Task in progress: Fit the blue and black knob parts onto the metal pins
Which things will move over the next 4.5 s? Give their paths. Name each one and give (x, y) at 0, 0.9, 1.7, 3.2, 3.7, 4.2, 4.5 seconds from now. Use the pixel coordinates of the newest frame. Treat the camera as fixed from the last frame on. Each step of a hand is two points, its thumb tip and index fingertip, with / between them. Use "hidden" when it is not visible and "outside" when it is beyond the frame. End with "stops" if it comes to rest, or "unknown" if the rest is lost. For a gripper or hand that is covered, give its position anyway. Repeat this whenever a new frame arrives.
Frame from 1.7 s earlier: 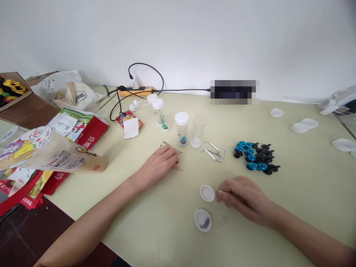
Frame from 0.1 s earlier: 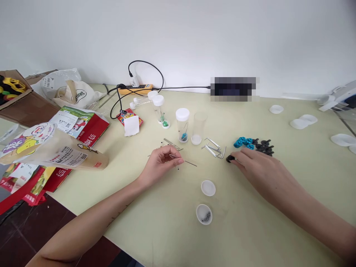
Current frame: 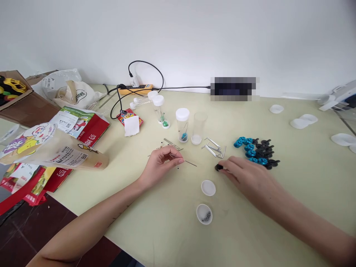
black knob: (219, 168) (204, 174) (203, 177) (202, 174) stops
bent metal pin: (189, 162) hidden hidden (197, 170) stops
silver hex key: hidden hidden (212, 178) (210, 170) stops
left hand: (184, 159)/(182, 161) (200, 170)/(200, 172) (203, 172)/(202, 176) unknown
right hand: (226, 170)/(221, 169) (211, 176)/(202, 175) (209, 177)/(203, 180) (220, 166)/(214, 172) (218, 168)/(212, 170) (221, 167)/(219, 173) (219, 169)/(219, 175)

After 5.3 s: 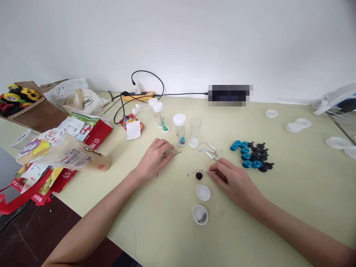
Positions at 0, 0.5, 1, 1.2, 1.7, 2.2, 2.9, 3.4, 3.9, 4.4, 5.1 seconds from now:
silver hex key: (208, 171) (207, 172) (209, 167) (216, 161) (211, 197) (206, 204) (199, 214) (199, 210) (199, 207) (216, 186) (219, 179)
white lid with small screws: (200, 215) (200, 215) (200, 215) (200, 215) (197, 213) (194, 210) (194, 211) (194, 208) (194, 203) (204, 219) (203, 216)
left hand: (172, 153)/(176, 149) (181, 169)/(191, 166) (185, 187)/(179, 184) (193, 236)/(186, 204) (200, 226)/(201, 211) (195, 219)/(204, 208) (196, 220)/(205, 209) (197, 220)/(203, 205) (201, 222)/(198, 201) (206, 234)/(210, 216) (198, 183)/(203, 171)
right hand: (214, 171)/(213, 177) (213, 171)/(213, 177) (217, 167)/(216, 172) (222, 164)/(222, 168) (221, 196)/(217, 199) unknown

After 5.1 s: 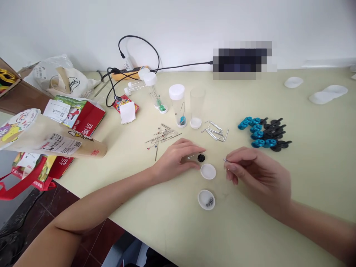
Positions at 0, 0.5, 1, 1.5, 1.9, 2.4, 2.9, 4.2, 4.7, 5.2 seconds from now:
black knob: (201, 158) (200, 155) (199, 153) (201, 154) (200, 153) (196, 150) (196, 155) (201, 158) (201, 159) (201, 161)
bent metal pin: (194, 156) (198, 140) (197, 141) (200, 139) (199, 136) (197, 130) (195, 139) (203, 140) (206, 142) (207, 150)
silver hex key: (226, 161) (223, 160) (219, 156) (217, 157) (218, 156) (218, 156) (216, 156) (212, 159) (211, 161) (210, 163)
left hand: (201, 166)/(207, 152) (205, 162)/(205, 156) (204, 160)/(207, 153) (203, 161)/(208, 153) (201, 155)/(212, 151) (196, 147)/(208, 146) (201, 163)/(198, 153) (204, 163)/(202, 157) (204, 165)/(201, 160) (205, 169)/(202, 163)
right hand: (230, 167)/(231, 167) (227, 167)/(228, 167) (226, 164)/(223, 163) (225, 164)/(222, 163) (226, 164)/(223, 162) (225, 164)/(223, 162) (224, 160)/(220, 161) (221, 165)/(217, 166) (223, 167)/(218, 167) (221, 167)/(216, 171)

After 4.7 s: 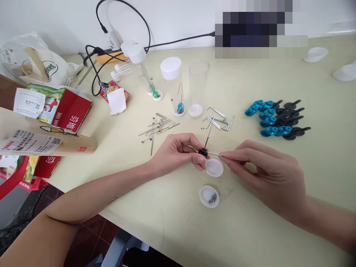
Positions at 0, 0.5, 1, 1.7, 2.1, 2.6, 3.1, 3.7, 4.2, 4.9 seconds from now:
black knob: (203, 152) (202, 155) (203, 155) (196, 146) (198, 148) (200, 152) (197, 148) stops
bent metal pin: (209, 133) (210, 142) (222, 149) (203, 131) (204, 134) (208, 140) (201, 133) stops
left hand: (207, 160)/(203, 154) (208, 165)/(204, 157) (209, 166)/(211, 157) (206, 151)/(207, 149) (208, 156)/(208, 150) (209, 161)/(210, 153) (207, 156)/(207, 152) stops
right hand: (229, 161)/(223, 162) (227, 161)/(221, 166) (221, 158)/(222, 168) (221, 162)/(218, 151) (226, 164)/(218, 161) (232, 158)/(221, 159) (228, 160)/(227, 157) (230, 156)/(225, 160) (223, 160)/(220, 155) (228, 157)/(221, 154)

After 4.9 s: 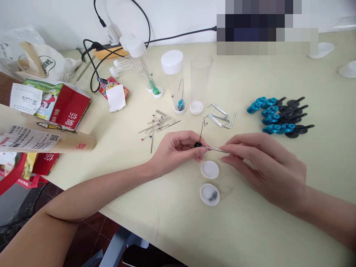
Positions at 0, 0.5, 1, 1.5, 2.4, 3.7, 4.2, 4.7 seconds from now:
black knob: (198, 145) (198, 145) (196, 143) (198, 146) (198, 144) (205, 137) (204, 141) (204, 140)
bent metal pin: (201, 131) (201, 130) (199, 128) (204, 133) (202, 130) (207, 123) (208, 125) (206, 126)
silver hex key: (217, 150) (215, 150) (211, 146) (219, 152) (214, 150) (218, 141) (218, 145) (219, 146)
left hand: (209, 152)/(209, 149) (209, 152)/(208, 149) (206, 149)/(207, 146) (209, 153)/(209, 150) (208, 152)/(209, 148) (216, 142)/(216, 141) (216, 146)/(216, 144) (215, 145)/(216, 144)
right hand: (230, 155)/(223, 152) (231, 154)/(224, 155) (227, 157)/(220, 151) (235, 152)/(221, 146) (229, 154)/(221, 154) (235, 147)/(226, 143) (241, 148)/(225, 147) (239, 147)/(226, 146)

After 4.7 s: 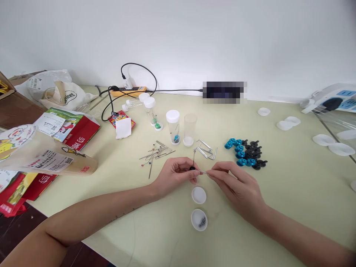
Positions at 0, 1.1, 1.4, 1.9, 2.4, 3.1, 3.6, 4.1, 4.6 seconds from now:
bent metal pin: (194, 158) (193, 157) (193, 156) (195, 159) (194, 158) (192, 156) (196, 159) (194, 156) (186, 152)
left hand: (200, 173)/(201, 172) (200, 172)/(201, 170) (200, 171)/(201, 170) (201, 174)/(202, 173) (201, 174)/(202, 173) (199, 170)/(200, 170) (201, 176)/(201, 173) (200, 171)/(200, 169) (190, 159)/(194, 159)
right hand: (217, 175)/(208, 174) (212, 178)/(205, 170) (213, 179)/(204, 169) (223, 178)/(206, 173) (221, 178)/(209, 175) (213, 180)/(207, 173) (216, 182)/(207, 176) (219, 174)/(209, 169) (226, 165)/(218, 161)

